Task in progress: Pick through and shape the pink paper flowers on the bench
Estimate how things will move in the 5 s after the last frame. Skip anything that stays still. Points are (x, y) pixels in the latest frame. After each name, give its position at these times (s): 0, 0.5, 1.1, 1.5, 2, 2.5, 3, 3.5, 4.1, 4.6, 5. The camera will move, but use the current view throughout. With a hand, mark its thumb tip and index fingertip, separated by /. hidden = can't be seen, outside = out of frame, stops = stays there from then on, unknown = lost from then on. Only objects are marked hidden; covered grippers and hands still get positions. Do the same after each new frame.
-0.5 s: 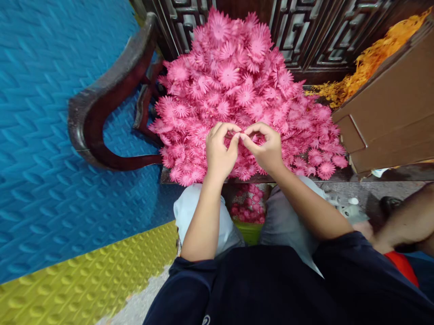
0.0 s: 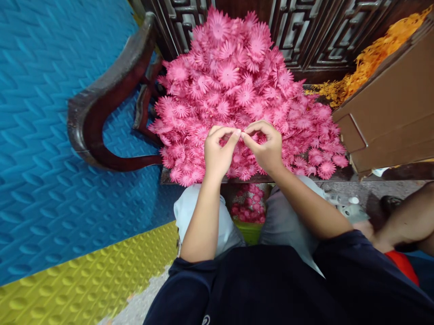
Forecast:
pink paper flower: (241, 134) (238, 136) (240, 134) (237, 134) (233, 134) (246, 121) (243, 127) (244, 134) (240, 131) (253, 118) (243, 127)
left hand: (240, 131)/(240, 136) (238, 132)/(237, 136) (241, 126)/(241, 134) (238, 129)/(239, 136) (221, 120)/(225, 135) (179, 118)/(189, 120) (239, 128)/(238, 127) (245, 136)/(244, 138) (237, 127)/(236, 135) (184, 121)/(188, 124) (242, 134)/(235, 127)
right hand: (243, 134)/(245, 137) (237, 136)/(241, 136) (243, 129)/(246, 133) (239, 133)/(242, 137) (240, 131)/(240, 136) (254, 122)/(252, 127) (247, 129)/(246, 132) (246, 133)/(246, 139) (245, 128)/(244, 136) (258, 117)/(256, 124) (247, 126)/(248, 131)

